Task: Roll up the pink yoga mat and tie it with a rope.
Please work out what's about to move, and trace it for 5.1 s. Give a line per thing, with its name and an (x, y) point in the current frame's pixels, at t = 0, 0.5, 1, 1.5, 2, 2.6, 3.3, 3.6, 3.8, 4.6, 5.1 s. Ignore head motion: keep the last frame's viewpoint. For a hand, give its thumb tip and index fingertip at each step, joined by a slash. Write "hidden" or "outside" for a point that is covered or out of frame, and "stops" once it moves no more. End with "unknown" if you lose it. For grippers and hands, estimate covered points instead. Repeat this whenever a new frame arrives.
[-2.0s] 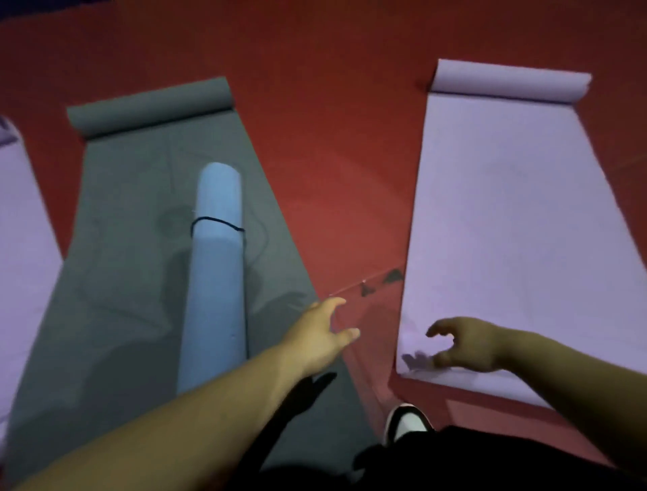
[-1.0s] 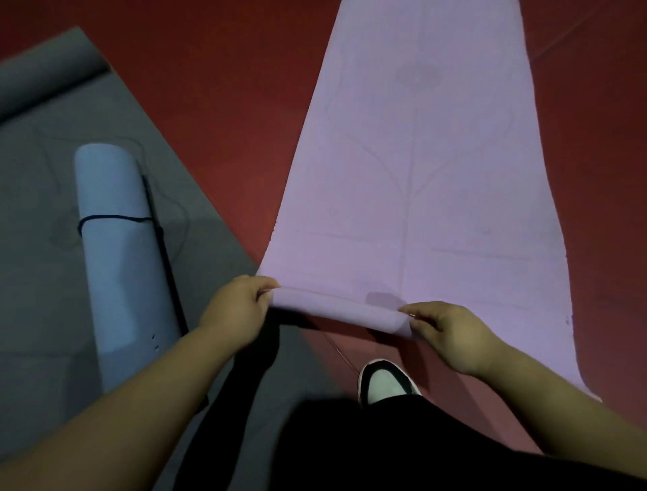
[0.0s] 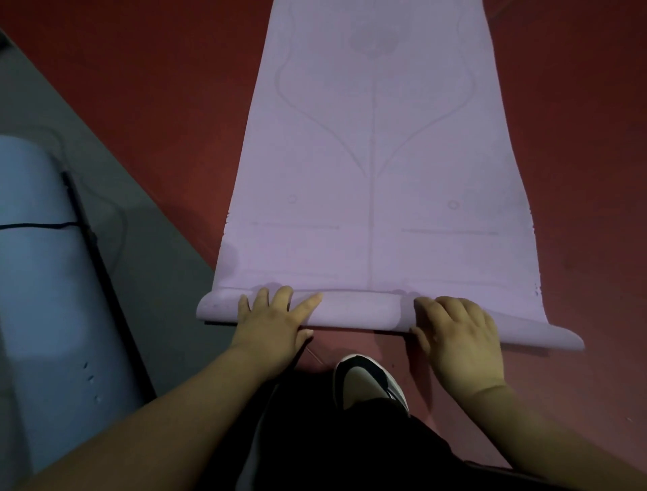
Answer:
pink yoga mat: (372, 167) (378, 170) (373, 192) (371, 202) (370, 199) (372, 196) (372, 192) (372, 191) (372, 191) (371, 188) (373, 184)
left hand: (313, 326)/(316, 287) (304, 350)/(306, 321) (292, 340)/(301, 326) (295, 334)/(306, 321) (298, 327)/(297, 313) (299, 357)/(297, 335) (296, 322)/(296, 307) (298, 314)/(299, 285) (296, 316)/(297, 303) (294, 326)/(288, 319) (298, 324)/(290, 308)
right hand: (422, 329)/(426, 307) (418, 337)/(422, 318) (414, 346)/(405, 329) (430, 348)/(421, 338) (422, 343)/(423, 328) (424, 360)/(422, 343) (423, 350)/(417, 332) (421, 336)/(414, 324) (419, 333)/(413, 317) (416, 349)/(410, 324) (419, 323)/(410, 310)

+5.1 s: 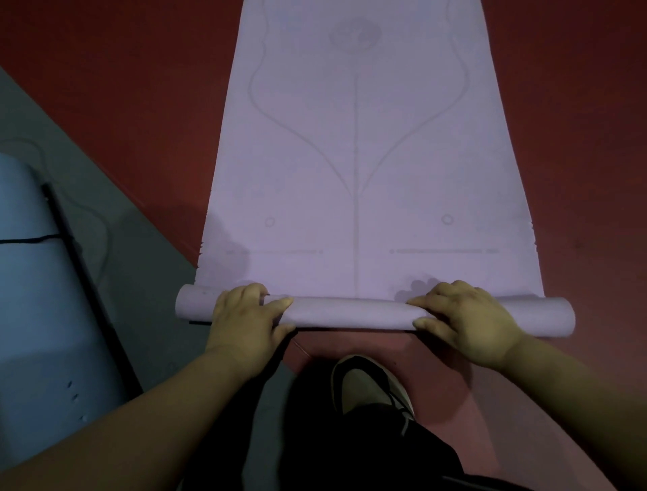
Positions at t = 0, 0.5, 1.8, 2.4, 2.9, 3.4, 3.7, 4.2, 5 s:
pink yoga mat: (358, 172) (356, 178) (352, 184) (354, 180) (354, 177) (354, 177) (353, 175) (348, 164) (345, 185)
left hand: (292, 327)/(283, 310) (285, 311)/(279, 316) (295, 323)/(294, 303) (294, 328)/(291, 301) (290, 328)/(282, 306) (290, 304)/(288, 279) (296, 324)/(286, 286) (294, 296)/(297, 262) (302, 339)/(301, 305)
right hand: (419, 318)/(411, 304) (423, 315)/(410, 298) (409, 327)/(406, 312) (404, 319)/(404, 297) (403, 315)/(401, 292) (400, 315)/(405, 283) (398, 303)/(400, 275) (395, 300)/(399, 269) (401, 328)/(396, 298)

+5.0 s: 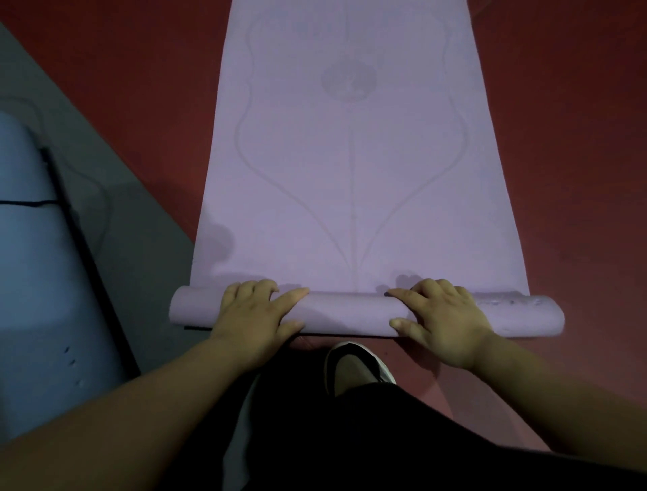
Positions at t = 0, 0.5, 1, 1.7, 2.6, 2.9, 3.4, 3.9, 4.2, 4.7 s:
pink yoga mat: (354, 178) (353, 173) (352, 169) (353, 157) (352, 147) (353, 140) (343, 174) (341, 169) (342, 169) (340, 163)
left hand: (300, 323)/(300, 291) (300, 316)/(297, 281) (302, 305)/(299, 271) (306, 301)/(296, 265) (306, 299)/(290, 252) (306, 278)/(290, 245) (294, 332)/(288, 295) (294, 328)/(285, 293) (294, 313)/(290, 280) (292, 308)/(280, 277)
right hand: (396, 319)/(392, 291) (388, 310)/(390, 280) (387, 306)/(394, 276) (386, 298)/(390, 268) (394, 299)/(403, 261) (393, 275)/(398, 243) (389, 330)/(390, 296) (386, 310)/(383, 283) (383, 319)/(392, 286) (382, 297)/(386, 265)

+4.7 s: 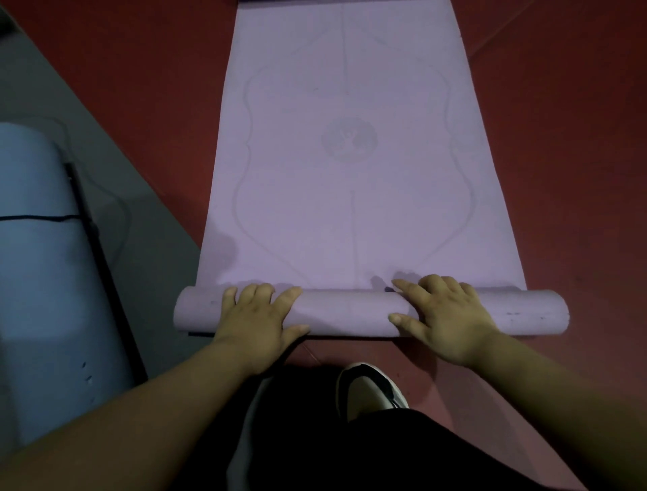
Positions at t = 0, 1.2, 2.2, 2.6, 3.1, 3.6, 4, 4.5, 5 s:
pink yoga mat: (355, 184) (354, 176) (353, 165) (343, 208) (343, 202) (342, 194) (341, 190) (341, 188) (339, 182)
left hand: (305, 326)/(292, 295) (309, 328)/(295, 281) (309, 292)/(295, 252) (299, 366)/(285, 323) (302, 348)/(293, 306) (304, 341)/(293, 294) (305, 338)/(292, 291) (308, 322)/(294, 280) (301, 315)/(284, 273)
right hand: (395, 317)/(399, 284) (397, 302)/(404, 270) (393, 292)/(394, 250) (396, 365)/(392, 315) (387, 354)/(390, 316) (390, 340)/(391, 302) (391, 330)/(391, 290) (390, 326)/(398, 294) (382, 319)/(391, 278)

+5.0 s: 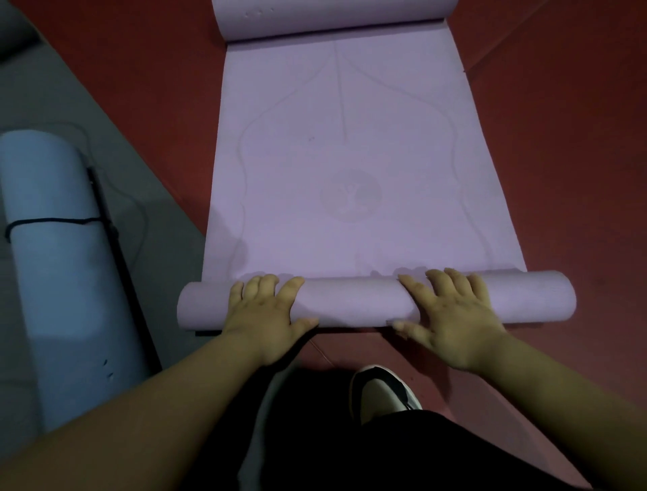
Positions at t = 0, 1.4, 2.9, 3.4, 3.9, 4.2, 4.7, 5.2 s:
pink yoga mat: (353, 184) (357, 169) (345, 197) (339, 210) (337, 207) (336, 199) (333, 194) (330, 184)
left hand: (315, 317)/(298, 275) (315, 290)/(297, 242) (308, 353)/(302, 305) (309, 359)/(302, 319) (312, 350)/(300, 303) (312, 342)/(296, 301) (315, 323)/(294, 283) (319, 321)/(295, 276)
right hand: (396, 322)/(405, 281) (389, 278)/(399, 241) (399, 338)/(390, 292) (390, 359)/(388, 308) (382, 354)/(390, 298) (380, 327)/(385, 285) (378, 331)/(389, 285) (377, 299)/(378, 261)

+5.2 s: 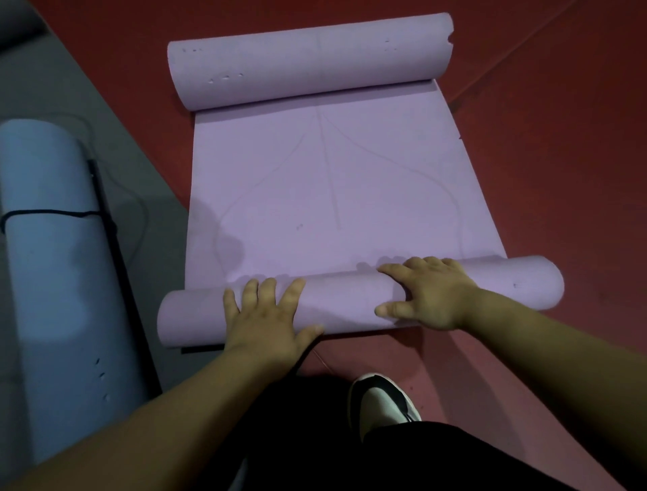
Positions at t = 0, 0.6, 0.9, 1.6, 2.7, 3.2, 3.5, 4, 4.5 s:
pink yoga mat: (337, 188) (335, 184) (334, 180) (333, 174) (332, 163) (343, 244) (342, 237) (342, 227) (342, 217)
left hand: (320, 326)/(297, 279) (321, 324)/(297, 274) (318, 305)/(295, 254) (316, 306)/(295, 245) (309, 281)/(293, 227) (306, 371)/(294, 320) (306, 347)/(301, 301) (315, 338)/(300, 288) (325, 327)/(300, 275)
right hand: (380, 307)/(381, 268) (382, 300)/(384, 255) (382, 309)/(389, 258) (386, 298)/(388, 247) (383, 269)/(377, 224) (400, 363)/(386, 307) (378, 358)/(377, 305) (373, 350)/(380, 298) (376, 317)/(371, 273)

